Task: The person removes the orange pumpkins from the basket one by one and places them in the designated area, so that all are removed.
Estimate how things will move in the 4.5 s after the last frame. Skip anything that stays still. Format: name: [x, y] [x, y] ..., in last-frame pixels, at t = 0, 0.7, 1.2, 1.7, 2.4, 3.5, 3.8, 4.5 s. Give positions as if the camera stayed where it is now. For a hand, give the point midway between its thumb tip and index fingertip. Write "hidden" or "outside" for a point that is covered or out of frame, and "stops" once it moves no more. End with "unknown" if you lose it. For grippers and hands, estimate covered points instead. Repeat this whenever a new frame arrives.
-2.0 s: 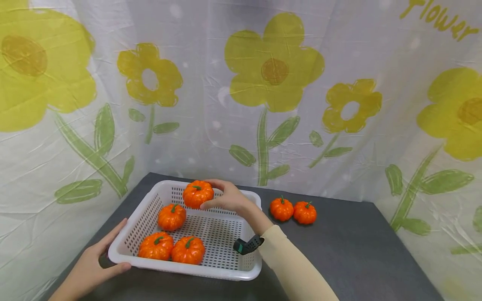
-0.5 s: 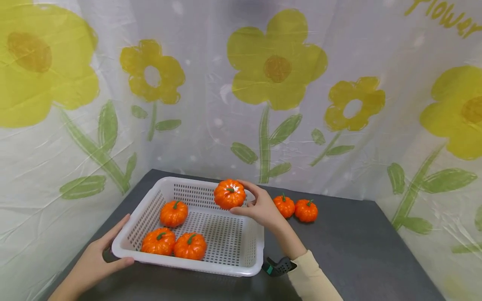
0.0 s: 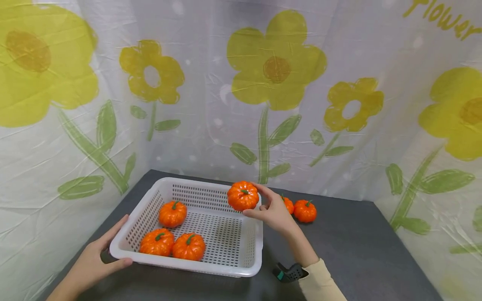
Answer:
small orange pumpkin: [243, 196] [271, 199] [282, 200] [287, 209] [286, 224] [286, 225] [285, 226] [282, 227]
right hand: [242, 196] [265, 200] [276, 203] [281, 212] [283, 226] stops

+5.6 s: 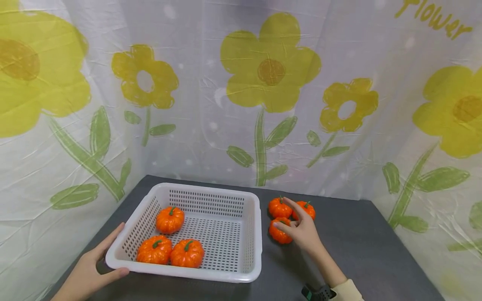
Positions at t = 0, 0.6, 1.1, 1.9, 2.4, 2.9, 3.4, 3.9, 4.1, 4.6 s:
right hand: [274, 209] [262, 200] [251, 190] [225, 176] [206, 174] [194, 184] [189, 200] [184, 232] [186, 241] [190, 249]

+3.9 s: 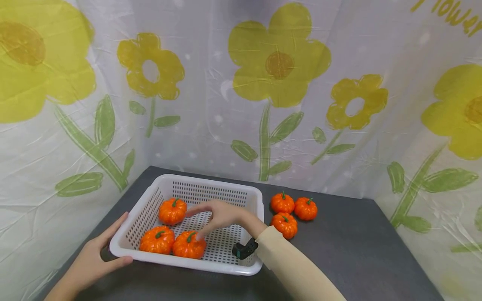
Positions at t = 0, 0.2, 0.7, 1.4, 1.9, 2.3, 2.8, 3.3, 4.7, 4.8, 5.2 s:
small orange pumpkin: [189, 246] [189, 246] [189, 246] [188, 244] [189, 240] [189, 232] [188, 223] [193, 221] [223, 208] [227, 207] [239, 206]
right hand: [187, 225] [188, 233] [192, 242] [190, 240] [190, 235] [191, 228] [190, 218] [196, 218] [225, 207] [227, 206] [239, 205]

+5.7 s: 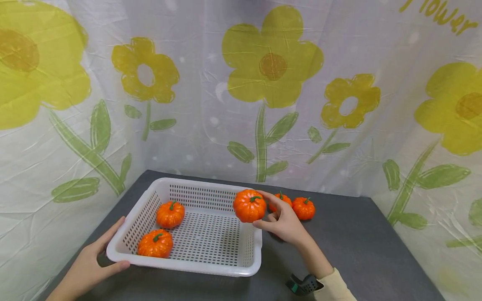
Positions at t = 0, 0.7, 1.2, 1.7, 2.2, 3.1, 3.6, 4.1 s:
small orange pumpkin: [249, 206] [271, 209] [289, 216] [304, 217] [312, 223] [311, 227] stops
right hand: [250, 206] [271, 210] [288, 217] [303, 219] [311, 222] [308, 226] stops

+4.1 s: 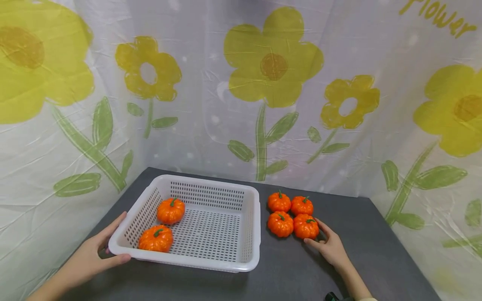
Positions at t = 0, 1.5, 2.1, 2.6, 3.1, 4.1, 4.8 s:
right hand: [304, 227] [290, 207] [253, 193] [233, 184] [212, 182] [181, 184] [172, 199]

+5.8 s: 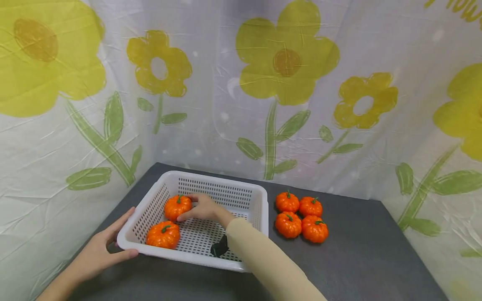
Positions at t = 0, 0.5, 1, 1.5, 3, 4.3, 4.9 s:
small orange pumpkin: [178, 208] [180, 206] [181, 195] [184, 192] [216, 200] [259, 201] [283, 211]
right hand: [176, 207] [177, 204] [179, 194] [184, 191] [215, 199] [258, 200] [282, 210]

